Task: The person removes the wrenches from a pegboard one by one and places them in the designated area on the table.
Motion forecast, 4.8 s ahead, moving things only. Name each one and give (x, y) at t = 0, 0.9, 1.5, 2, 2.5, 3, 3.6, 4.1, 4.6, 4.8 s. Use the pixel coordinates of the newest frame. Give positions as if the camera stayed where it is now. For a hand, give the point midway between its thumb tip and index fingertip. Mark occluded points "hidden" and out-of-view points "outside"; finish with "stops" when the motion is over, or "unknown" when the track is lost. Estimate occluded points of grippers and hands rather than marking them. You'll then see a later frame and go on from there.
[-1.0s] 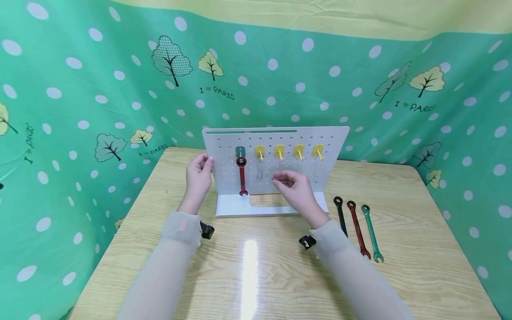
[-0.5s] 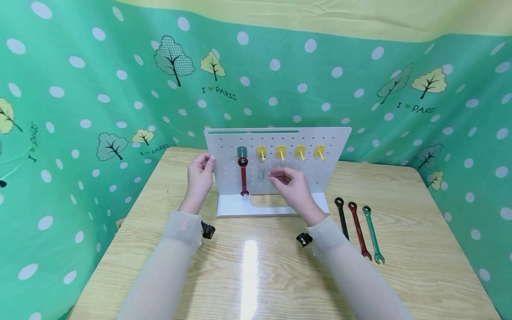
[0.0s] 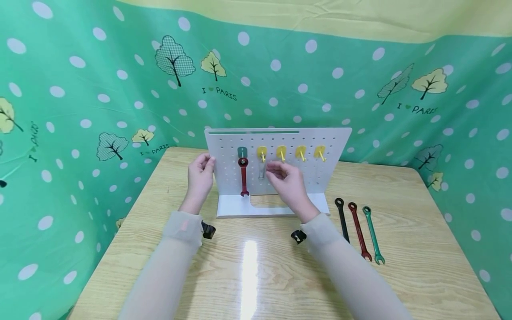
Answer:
small silver wrench: (262, 170) (261, 170) (261, 173) (261, 175) (262, 180) stops

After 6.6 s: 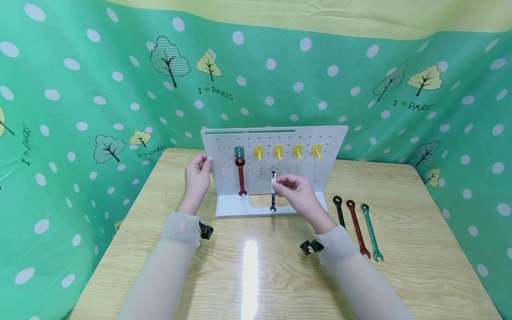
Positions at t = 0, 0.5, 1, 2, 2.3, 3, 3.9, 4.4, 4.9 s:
small silver wrench: (274, 189) (278, 190) (284, 191) (296, 192) (299, 192) (303, 193) (310, 195) (314, 197) (320, 201)
right hand: (270, 185) (275, 187) (281, 188) (294, 187) (296, 189) (300, 190) (308, 191) (312, 193) (318, 196)

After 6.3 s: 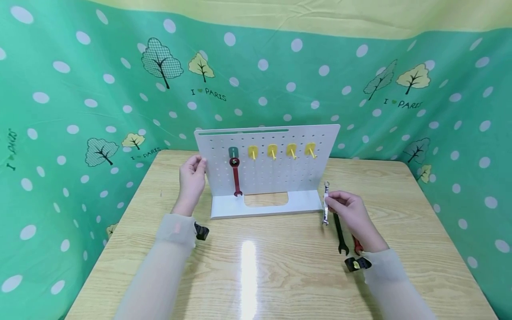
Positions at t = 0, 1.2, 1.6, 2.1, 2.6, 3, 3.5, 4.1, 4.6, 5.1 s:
small silver wrench: (326, 204) (341, 209) (347, 211) (356, 213) (361, 215) (364, 218) (371, 221) (376, 225) (378, 227) (379, 230)
right hand: (324, 199) (341, 204) (346, 206) (355, 207) (360, 210) (364, 213) (370, 215) (374, 219) (376, 223) (377, 225)

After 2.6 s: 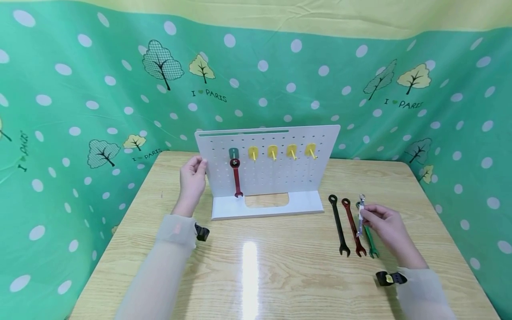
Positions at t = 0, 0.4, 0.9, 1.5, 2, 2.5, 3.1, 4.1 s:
small silver wrench: (362, 216) (365, 219) (372, 222) (377, 225) (379, 228) stops
right hand: (361, 211) (365, 214) (371, 215) (375, 220) (377, 223) stops

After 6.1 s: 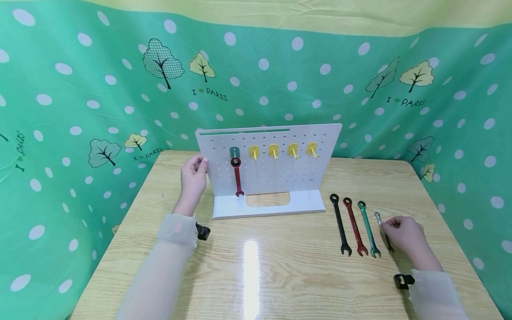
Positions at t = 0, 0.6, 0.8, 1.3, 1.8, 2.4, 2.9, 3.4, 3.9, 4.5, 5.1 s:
right hand: (384, 229) (385, 219) (382, 218) (373, 214) (366, 212) (355, 211) (344, 210) (336, 209) (327, 207) (319, 205) (311, 207)

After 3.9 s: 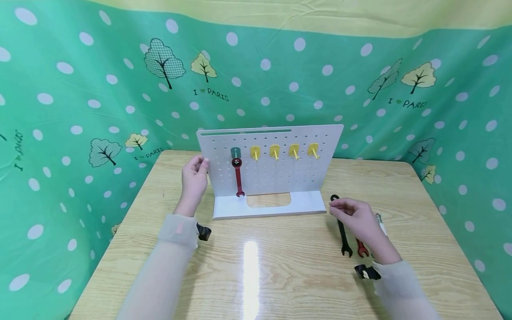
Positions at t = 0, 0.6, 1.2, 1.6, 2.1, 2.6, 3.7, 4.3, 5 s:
right hand: (329, 208) (320, 206) (312, 208) (305, 204) (292, 202) (279, 199) (254, 194) (247, 187) (238, 180)

